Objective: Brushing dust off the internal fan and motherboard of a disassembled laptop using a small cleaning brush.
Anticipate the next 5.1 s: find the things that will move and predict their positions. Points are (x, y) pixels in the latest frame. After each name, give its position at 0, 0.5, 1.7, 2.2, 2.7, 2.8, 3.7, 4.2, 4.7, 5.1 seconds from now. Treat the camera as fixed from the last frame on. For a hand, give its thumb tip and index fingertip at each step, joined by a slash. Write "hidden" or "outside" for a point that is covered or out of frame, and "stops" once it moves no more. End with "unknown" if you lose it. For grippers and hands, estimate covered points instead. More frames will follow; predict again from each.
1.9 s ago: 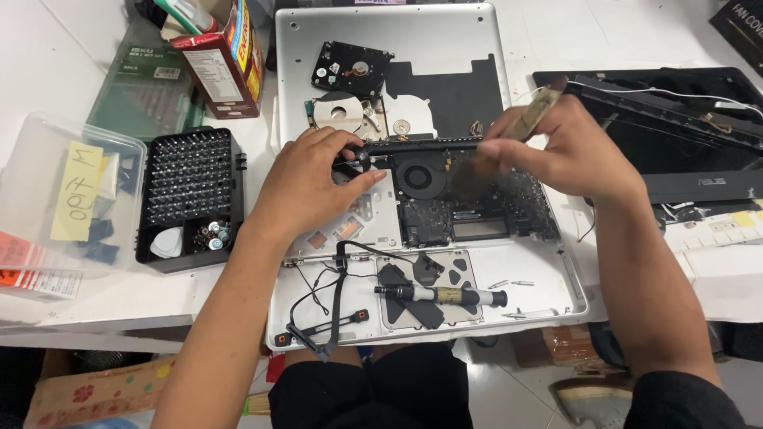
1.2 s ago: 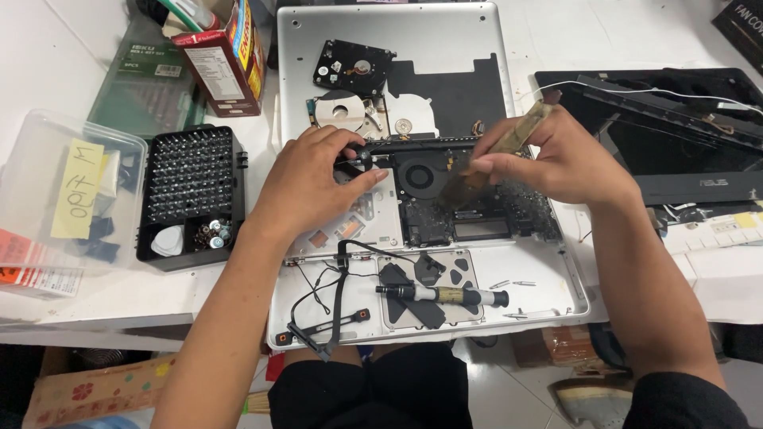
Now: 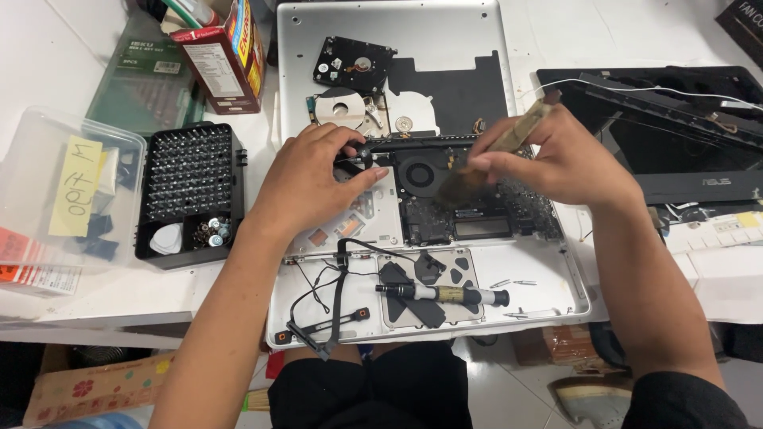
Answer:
right hand: (478, 158)/(471, 162) (474, 157)/(467, 156) (476, 147)/(471, 146) (476, 156)/(471, 154) (477, 153)/(472, 154) (477, 150)/(474, 151) (476, 148)/(473, 148) (475, 146)/(471, 145) (476, 143)/(473, 139) (479, 141)/(475, 140)

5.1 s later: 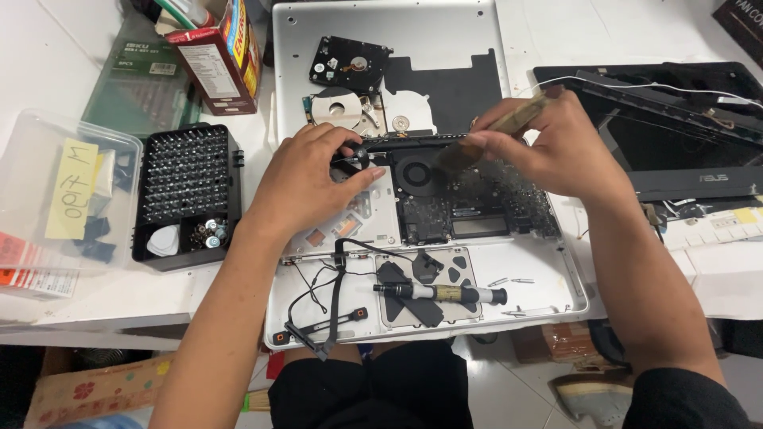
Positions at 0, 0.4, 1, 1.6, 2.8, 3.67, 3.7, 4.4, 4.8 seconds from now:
small wooden-handled cleaning brush: (497, 131) (497, 134) (474, 147) (490, 152) (510, 130) (508, 125) (508, 126) (503, 139) (499, 137)
right hand: (476, 139)/(472, 138) (475, 144)/(469, 145) (455, 162)/(450, 160) (467, 162)/(463, 167) (483, 141)/(482, 154) (482, 131)/(484, 148) (482, 133)/(484, 146) (478, 141)/(480, 158) (479, 139)/(481, 154)

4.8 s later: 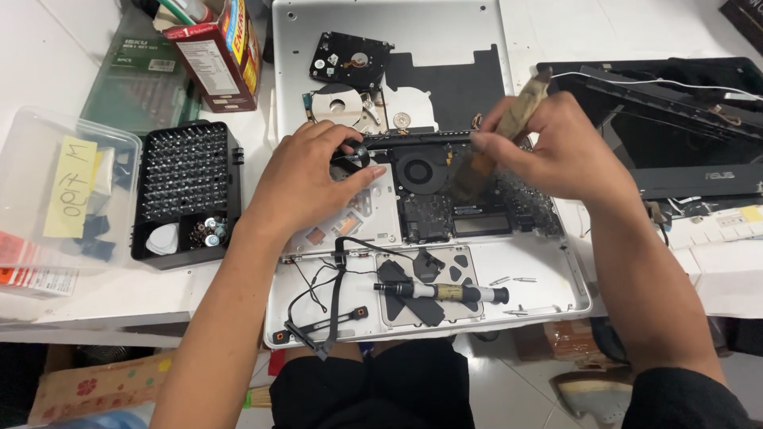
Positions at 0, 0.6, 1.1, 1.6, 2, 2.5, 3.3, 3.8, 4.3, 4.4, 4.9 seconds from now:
small wooden-handled cleaning brush: (502, 133) (514, 124) (505, 134) (509, 132) (505, 138) (505, 148) (512, 153) (502, 168) (487, 208) (487, 207) (493, 201)
right hand: (481, 135)/(483, 151) (486, 127)/(480, 121) (486, 132)/(480, 142) (485, 130)/(479, 136) (476, 142)/(475, 150) (476, 160)/(478, 167) (482, 163)/(488, 182) (482, 179)/(483, 191) (463, 225)/(449, 225) (462, 227)/(454, 227) (465, 220)/(462, 225)

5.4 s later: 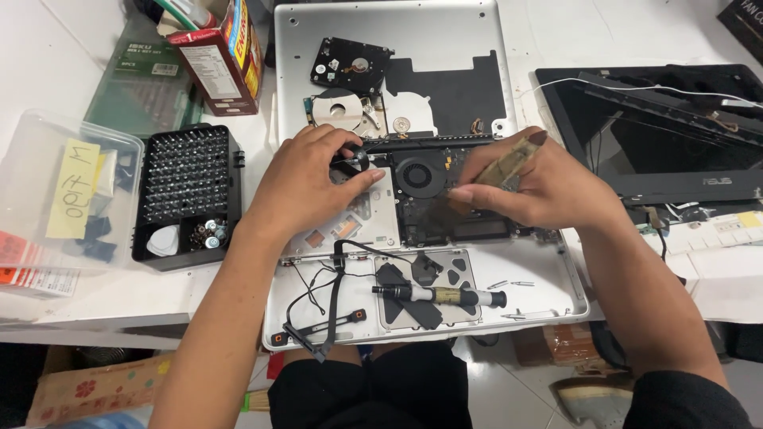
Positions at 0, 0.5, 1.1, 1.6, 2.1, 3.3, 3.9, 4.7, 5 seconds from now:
small wooden-handled cleaning brush: (486, 182) (492, 169) (499, 162) (494, 159) stops
right hand: (459, 196)/(462, 204) (465, 181)/(469, 195) (469, 166)/(482, 186) (468, 170)/(477, 178) (467, 171)/(475, 177) (465, 170)/(468, 178) (466, 168)/(471, 181) (464, 168)/(466, 172) (464, 168)/(463, 167)

